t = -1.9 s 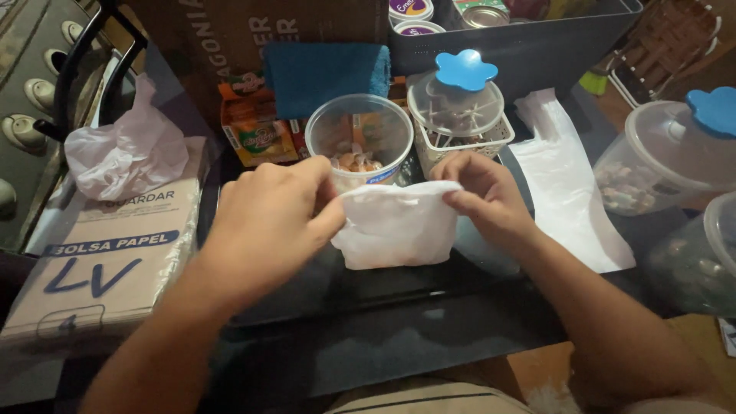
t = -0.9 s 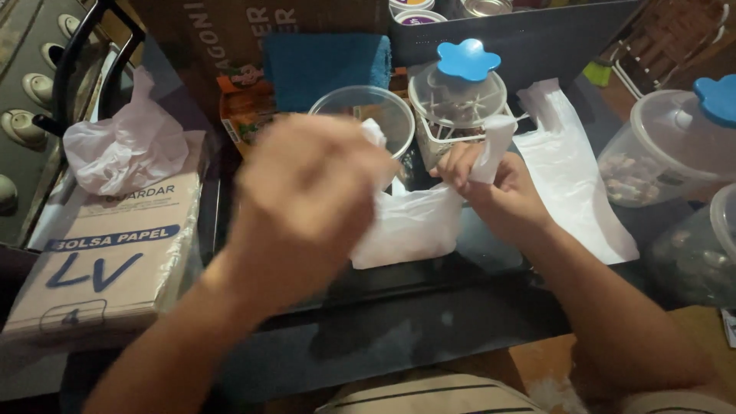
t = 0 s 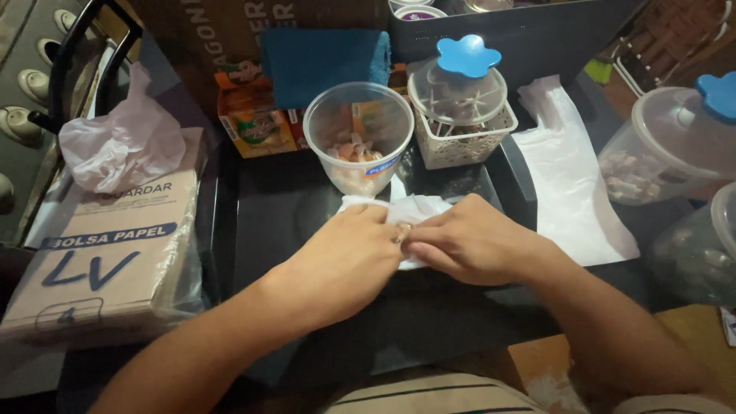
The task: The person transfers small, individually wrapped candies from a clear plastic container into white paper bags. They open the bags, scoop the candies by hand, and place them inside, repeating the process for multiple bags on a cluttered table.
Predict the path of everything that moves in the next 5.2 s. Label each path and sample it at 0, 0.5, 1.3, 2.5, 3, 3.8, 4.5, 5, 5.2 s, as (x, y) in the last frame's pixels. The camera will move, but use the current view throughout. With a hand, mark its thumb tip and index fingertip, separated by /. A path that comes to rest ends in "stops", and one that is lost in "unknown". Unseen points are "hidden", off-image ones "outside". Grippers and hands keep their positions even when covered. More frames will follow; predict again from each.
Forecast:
white plastic bag with handles: (403, 224) (413, 238) (381, 234) (378, 240) (384, 237) (382, 238) (375, 243) (385, 236) (384, 236)
left hand: (393, 255)/(391, 261) (373, 257)/(361, 249) (335, 248)/(332, 210) (360, 275)/(343, 212) stops
right hand: (414, 247)/(403, 250) (444, 253)/(443, 216) (430, 256)/(416, 182) (397, 209)/(394, 198) (387, 119)/(375, 111) (398, 199)/(387, 193) (396, 245)/(391, 213) (386, 145)/(373, 128) (383, 176)/(382, 176)

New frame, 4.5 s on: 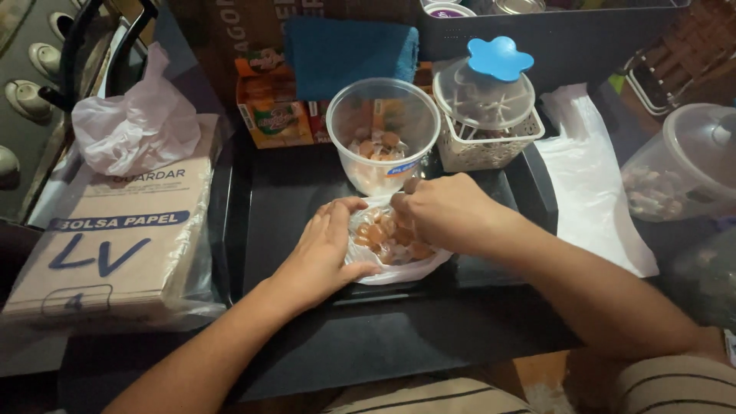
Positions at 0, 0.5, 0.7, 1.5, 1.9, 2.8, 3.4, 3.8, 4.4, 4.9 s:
right hand: (415, 247)/(411, 214) (422, 145)/(410, 127) (413, 177)/(413, 176) (414, 134)/(402, 119) (397, 225)/(389, 225) (415, 153)/(396, 143) (423, 217)/(419, 221) (424, 130)/(411, 114) (401, 237)/(394, 218) (419, 163)/(411, 153)

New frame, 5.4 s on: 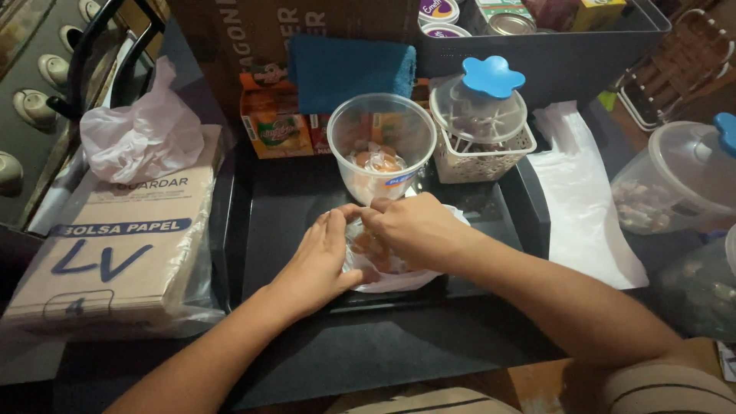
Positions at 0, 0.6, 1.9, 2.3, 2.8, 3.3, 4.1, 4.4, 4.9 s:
white plastic bag with handles: (393, 255) (399, 247) (397, 249) (396, 255) (393, 250) (391, 254) (400, 246) (400, 234) (387, 251)
wrapped orange candy: (370, 236) (387, 148) hidden hidden hidden hidden hidden hidden hidden
left hand: (364, 277)/(357, 221) (373, 279)/(355, 220) (373, 277)/(353, 219) (369, 277)/(354, 223) (372, 277)/(355, 224) (379, 278)/(353, 223) (377, 276)/(354, 213) (367, 274)/(353, 227) (367, 273)/(353, 219)
right hand: (400, 246)/(375, 222) (417, 158)/(403, 150) (394, 216)/(390, 208) (381, 251)/(387, 231) (409, 226)/(403, 214) (383, 220)/(375, 220) (415, 172)/(403, 158) (371, 255)/(361, 249) (395, 225)/(386, 220)

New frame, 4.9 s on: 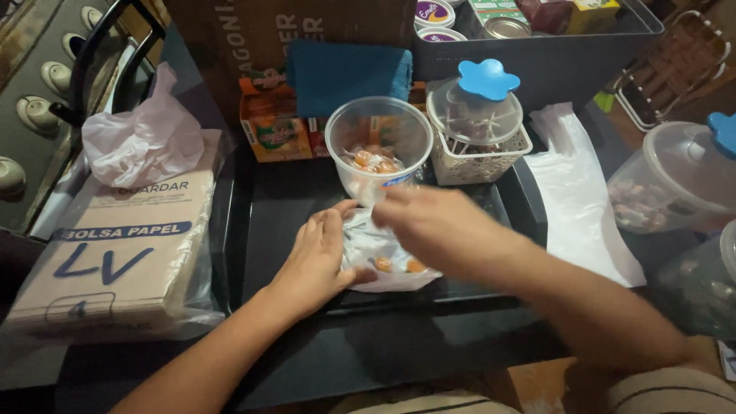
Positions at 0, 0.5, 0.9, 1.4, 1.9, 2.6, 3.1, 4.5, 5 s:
white plastic bag with handles: (385, 253) (397, 249) (399, 235) (402, 246) (384, 248) (389, 253) (385, 251) (380, 232) (422, 209)
wrapped orange candy: (383, 265) (383, 265) (377, 261) (388, 159) stops
left hand: (365, 275)/(352, 222) (372, 281)/(350, 226) (366, 276)/(351, 225) (373, 276)/(352, 214) (371, 274)/(351, 221) (367, 273)/(352, 220) (372, 274)/(351, 222) (458, 255)/(492, 244) (413, 186)/(404, 177)
right hand: (393, 227)/(383, 222) (413, 210)/(401, 203) (381, 258)/(377, 248) (408, 163)/(413, 154) (400, 266)/(397, 257) (395, 235)/(389, 237) (415, 252)/(404, 243) (486, 169)/(484, 167) (490, 240)/(498, 208)

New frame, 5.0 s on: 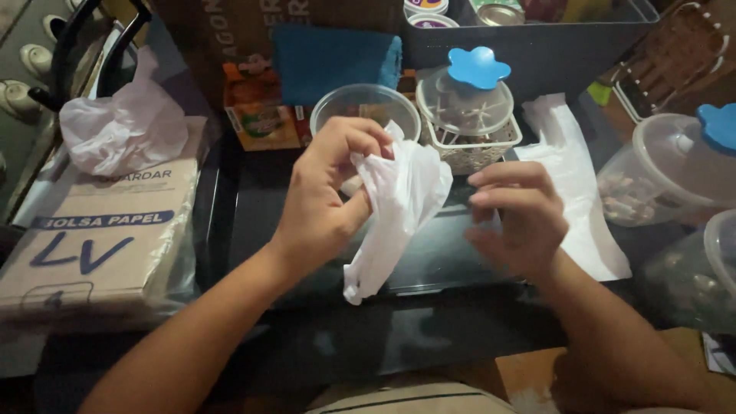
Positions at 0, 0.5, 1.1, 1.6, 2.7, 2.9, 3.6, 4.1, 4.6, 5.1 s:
white plastic bag with handles: (398, 201) (400, 196) (446, 221) (459, 232) (442, 210) (409, 220) (427, 236) (444, 201) (452, 232) (421, 171)
left hand: (389, 177)/(379, 168) (346, 154)/(356, 118) (288, 175)/(279, 171) (299, 189)/(295, 204) (390, 172)/(454, 183) (357, 189)/(394, 156) (411, 236)/(456, 231) (300, 126)/(298, 130) (306, 228)/(287, 235) (274, 144)/(264, 114)
right hand: (469, 233)/(478, 200) (468, 200)/(471, 172) (565, 178)/(546, 191) (577, 206)/(573, 212) (525, 167)/(509, 133) (467, 169)/(460, 169) (444, 215)/(444, 211) (569, 155)/(569, 165) (559, 171)/(560, 157) (513, 149)/(541, 102)

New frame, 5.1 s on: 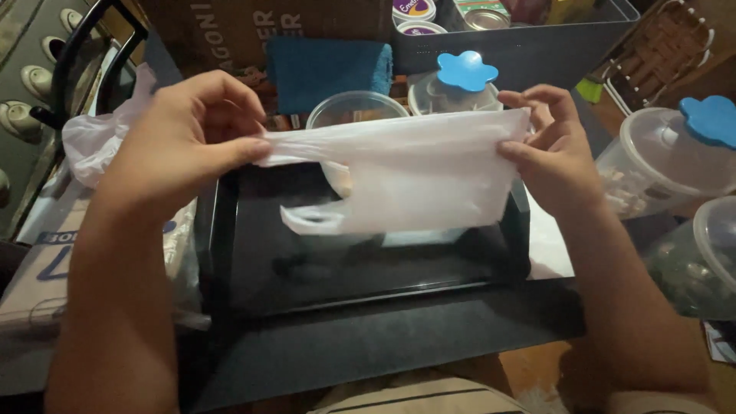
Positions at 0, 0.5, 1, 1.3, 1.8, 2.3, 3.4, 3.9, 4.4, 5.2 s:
white plastic bag with handles: (414, 173) (412, 156) (489, 150) (622, 129) (569, 192) (564, 183) (565, 180) (552, 189) (534, 164) (534, 164)
crumpled white plastic bag: (98, 141) (98, 141) (98, 141) hidden hidden hidden hidden hidden (126, 139) (227, 172)
left hand: (272, 152)/(261, 124) (264, 111)/(243, 85) (239, 70)/(230, 59) (257, 86)/(256, 76) (318, 118)/(324, 123) (522, 273)/(540, 267) (608, 168)/(596, 164) (570, 161)/(561, 138) (173, 126)/(202, 119) (201, 131)/(185, 134)
right hand: (502, 148)/(527, 102) (486, 173)/(490, 109) (560, 202)/(558, 167) (599, 221)/(630, 185) (588, 275)/(636, 221) (543, 227)/(538, 195) (522, 247)/(534, 205) (527, 248)/(535, 219) (508, 220)/(495, 214) (401, 223)/(389, 222)

